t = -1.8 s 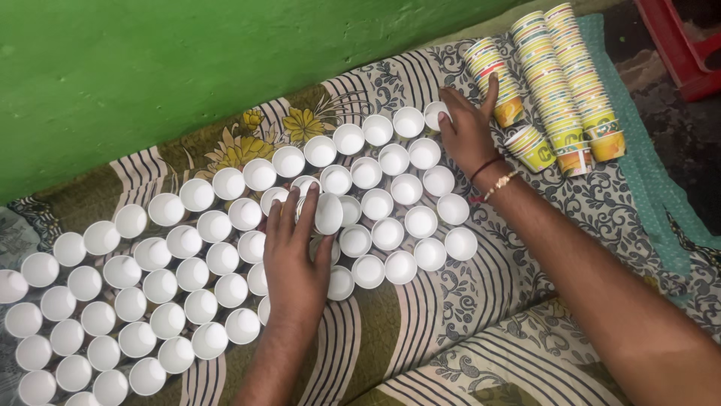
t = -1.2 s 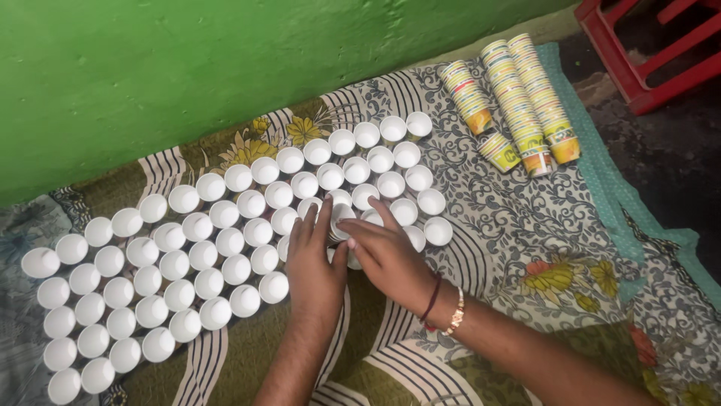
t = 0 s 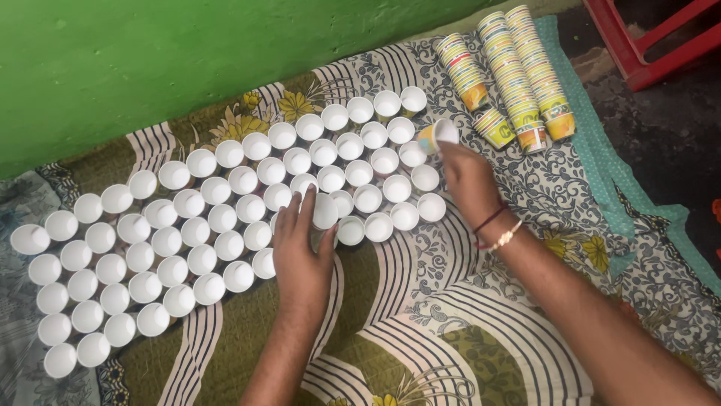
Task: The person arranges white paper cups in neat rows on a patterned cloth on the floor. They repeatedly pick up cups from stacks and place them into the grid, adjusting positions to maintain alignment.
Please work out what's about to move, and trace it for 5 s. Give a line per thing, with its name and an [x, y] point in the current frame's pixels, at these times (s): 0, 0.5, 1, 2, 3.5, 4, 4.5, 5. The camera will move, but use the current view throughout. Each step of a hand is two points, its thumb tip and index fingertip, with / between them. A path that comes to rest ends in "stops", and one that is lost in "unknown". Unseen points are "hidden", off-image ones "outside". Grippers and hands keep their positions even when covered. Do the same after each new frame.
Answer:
short stack of paper cups: [321, 212] [328, 206] [332, 206] [326, 210] [333, 214] [333, 211] [351, 232] [351, 243]
white paper cup: [438, 136] [435, 122] [429, 128] [428, 122] [429, 125] [421, 125] stops
left hand: [334, 230]/[310, 188] [341, 223]/[319, 181] [343, 224]/[323, 182] [336, 228]/[317, 187] [343, 232]/[325, 192] [344, 228]/[315, 192] [368, 254]/[331, 208] [368, 266]/[339, 217]
right hand: [447, 159]/[438, 142] [441, 138]/[433, 135] [436, 145]/[425, 141] [439, 139]/[429, 139] [440, 144]/[429, 138] [382, 171]/[374, 159] [363, 219]/[346, 217] [366, 226]/[347, 227]

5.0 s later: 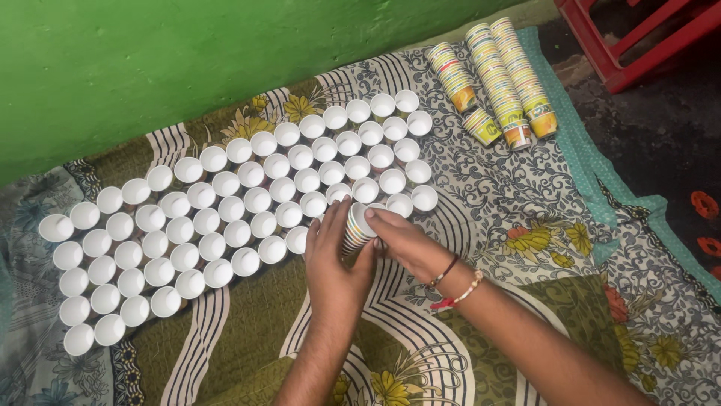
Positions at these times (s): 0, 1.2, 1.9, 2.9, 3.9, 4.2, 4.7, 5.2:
short stack of paper cups: [357, 227] [321, 220] [325, 210] [339, 217] [347, 235] [349, 243] [342, 244] [329, 236]
white paper cup: hidden [414, 170] [442, 150] [438, 153] [431, 150] stops
white paper cup: hidden hidden hidden hidden hidden hidden [370, 225] [453, 175]
left hand: [373, 246]/[347, 199] [338, 235]/[311, 198] [340, 224]/[313, 186] [353, 233]/[329, 193] [359, 252]/[343, 211] [365, 263]/[349, 222] [358, 260]/[335, 220] [345, 251]/[319, 215]
right hand: [370, 213]/[353, 216] [423, 186]/[415, 171] [451, 164]/[440, 156] [443, 171]/[430, 154] [364, 250]/[355, 242] [365, 260]/[364, 258] [387, 239]/[379, 224] [460, 191]/[455, 179]

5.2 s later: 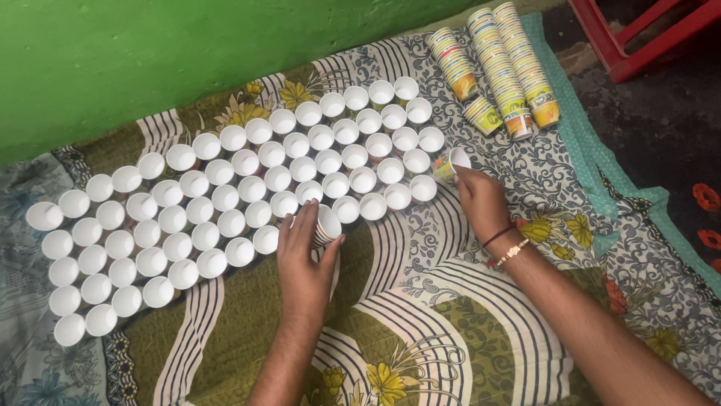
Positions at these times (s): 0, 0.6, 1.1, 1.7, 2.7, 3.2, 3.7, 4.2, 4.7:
short stack of paper cups: [324, 226] [336, 217] [346, 207] [348, 211] [347, 229] [324, 225] [325, 230] [333, 236] [320, 252]
white paper cup: hidden hidden hidden hidden [366, 217] [461, 174] [449, 187] [445, 190] [449, 184]
left hand: [341, 241]/[315, 203] [350, 232]/[327, 193] [361, 223]/[338, 183] [363, 228]/[338, 189] [362, 248]/[344, 208] [339, 241]/[314, 205] [340, 245]/[315, 210] [348, 251]/[326, 216] [330, 271]/[312, 235]
right hand: [459, 180]/[454, 168] [453, 175]/[446, 168] [449, 175]/[439, 168] [402, 196]/[394, 184] [383, 231]/[375, 217] [466, 190]/[459, 179] [456, 201]/[446, 190] [444, 203]/[438, 191] [455, 201]/[451, 190]

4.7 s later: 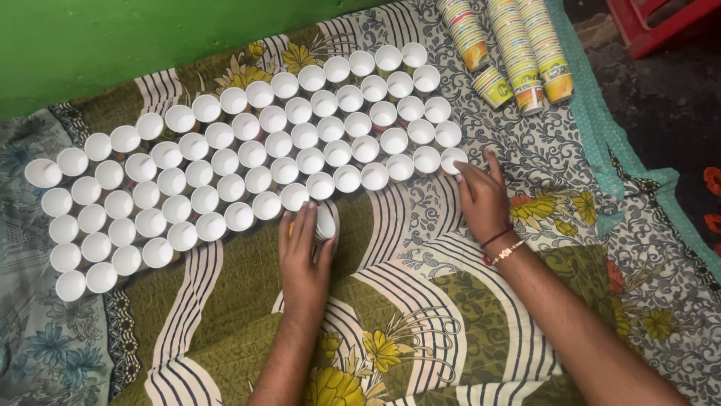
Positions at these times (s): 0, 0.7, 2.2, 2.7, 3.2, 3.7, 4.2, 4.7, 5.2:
short stack of paper cups: [322, 222] [301, 256] [313, 270] [331, 271] [321, 268] [318, 262] stops
white paper cup: hidden hidden hidden hidden [335, 272] [426, 195] [464, 179] stops
left hand: [332, 243]/[314, 205] [314, 270]/[292, 238] [327, 283]/[300, 253] [338, 290]/[325, 258] [340, 283]/[319, 253] [330, 275]/[310, 246] stops
right hand: [461, 176]/[457, 165] [463, 191]/[459, 183] [364, 269]/[354, 256] [342, 287]/[338, 280] [351, 276]/[342, 262] [437, 208]/[430, 198] [468, 188]/[462, 182] stops

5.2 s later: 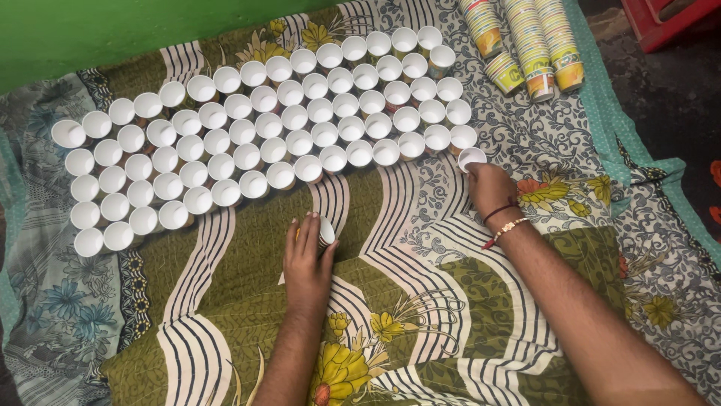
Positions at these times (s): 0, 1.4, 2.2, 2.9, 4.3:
short stack of paper cups: [322, 232] [337, 238] [334, 237] [301, 232] [310, 227]
white paper cup: hidden hidden [348, 229] [423, 175] [443, 165]
left hand: [333, 245]/[317, 217] [343, 258]/[329, 225] [348, 254]/[330, 223] [315, 241]/[287, 214] [322, 239]/[299, 211]
right hand: [471, 174]/[467, 169] [342, 252]/[340, 249] [359, 240]/[353, 231] [432, 190]/[422, 182] [447, 179]/[436, 173]

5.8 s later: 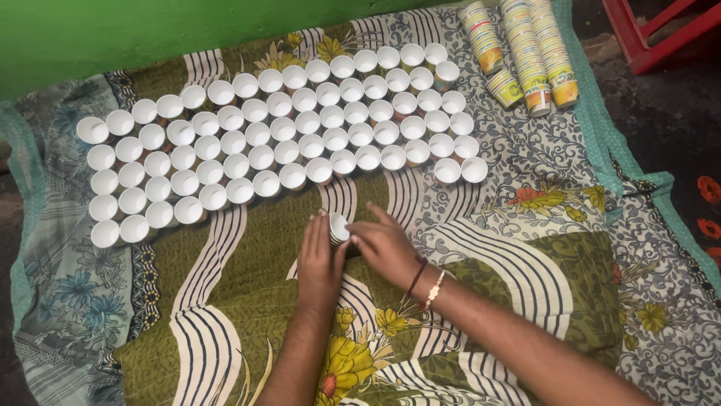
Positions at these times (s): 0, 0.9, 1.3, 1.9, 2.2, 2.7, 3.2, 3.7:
white paper cup: hidden [350, 230] [400, 188] [427, 176] stops
right hand: [353, 240]/[347, 230] [360, 242]/[352, 232] [408, 204]/[402, 196] [436, 196]/[423, 184] [434, 196]/[420, 188] [434, 198]/[422, 190] [433, 194]/[424, 190] [430, 194]/[424, 188]

